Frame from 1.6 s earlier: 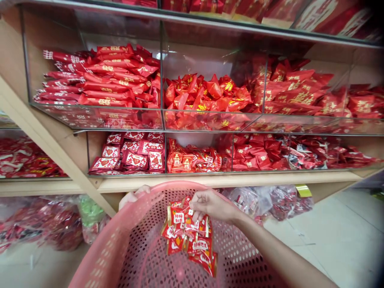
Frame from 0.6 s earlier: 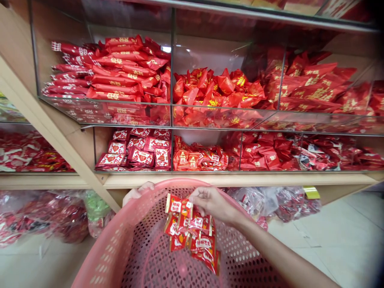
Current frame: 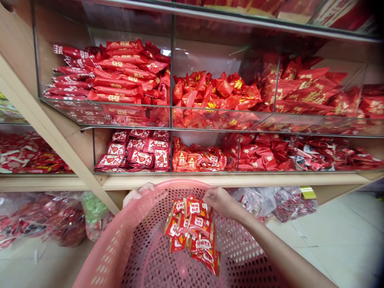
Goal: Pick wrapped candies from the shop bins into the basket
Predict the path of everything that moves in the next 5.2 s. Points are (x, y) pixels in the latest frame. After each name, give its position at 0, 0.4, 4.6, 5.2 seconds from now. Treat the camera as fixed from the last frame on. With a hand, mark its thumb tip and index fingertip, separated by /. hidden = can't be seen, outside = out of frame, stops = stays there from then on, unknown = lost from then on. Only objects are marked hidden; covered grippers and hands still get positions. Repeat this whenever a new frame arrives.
red candy packet with white label: (197, 209) (188, 218) hidden hidden
red candy packet with white label: hidden hidden (215, 193) (204, 221)
right hand: (204, 200)/(208, 206) (196, 207)/(200, 212) (228, 191)/(233, 193) (215, 215)/(219, 215)

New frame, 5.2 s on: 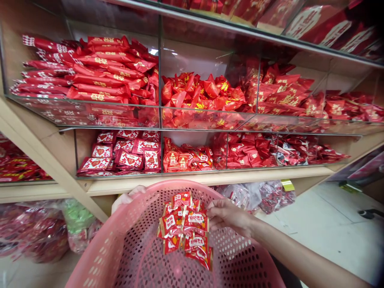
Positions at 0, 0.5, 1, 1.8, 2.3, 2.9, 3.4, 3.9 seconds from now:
pink perforated plastic basket: hidden hidden (176, 246) (176, 243) (178, 248) (178, 248) (178, 243) (177, 237)
red candy packet with gold edges: hidden hidden (208, 160) (222, 253) stops
red candy packet with gold edges: hidden hidden hidden (194, 156) (214, 190) (214, 234) (215, 239) (215, 239)
right hand: (206, 213)/(210, 213) (202, 211)/(206, 212) (213, 164)/(211, 164) (197, 158)/(194, 152) (219, 191)/(212, 184) (217, 237)/(212, 235) (222, 203)/(215, 203) (207, 149)/(204, 149)

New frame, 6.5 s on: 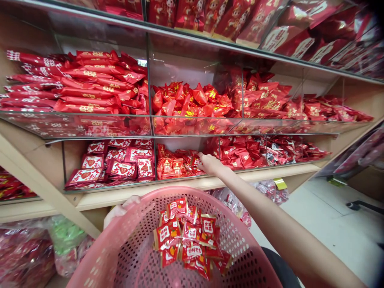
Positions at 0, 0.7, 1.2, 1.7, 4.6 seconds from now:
red candy packet with white label: (199, 163) (202, 176) (204, 213) (201, 220) (201, 220)
right hand: (199, 166)/(200, 158) (203, 182)/(199, 171) (205, 220)/(202, 209) (205, 195)/(202, 188) (205, 204)/(201, 200)

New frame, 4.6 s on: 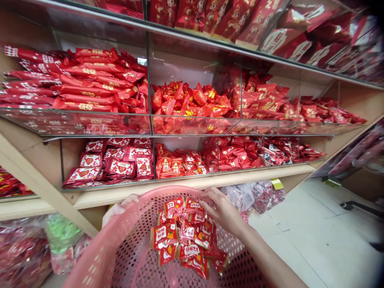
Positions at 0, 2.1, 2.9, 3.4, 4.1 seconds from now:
pink perforated plastic basket: (172, 253) (172, 255) (172, 258) (172, 260) (170, 261)
red candy packet with white label: hidden (204, 182) (176, 227) (177, 228) hidden
right hand: (203, 202)/(199, 199) (215, 183)/(219, 186) (189, 229)/(188, 235) (192, 222)/(187, 226) (171, 238)/(171, 240)

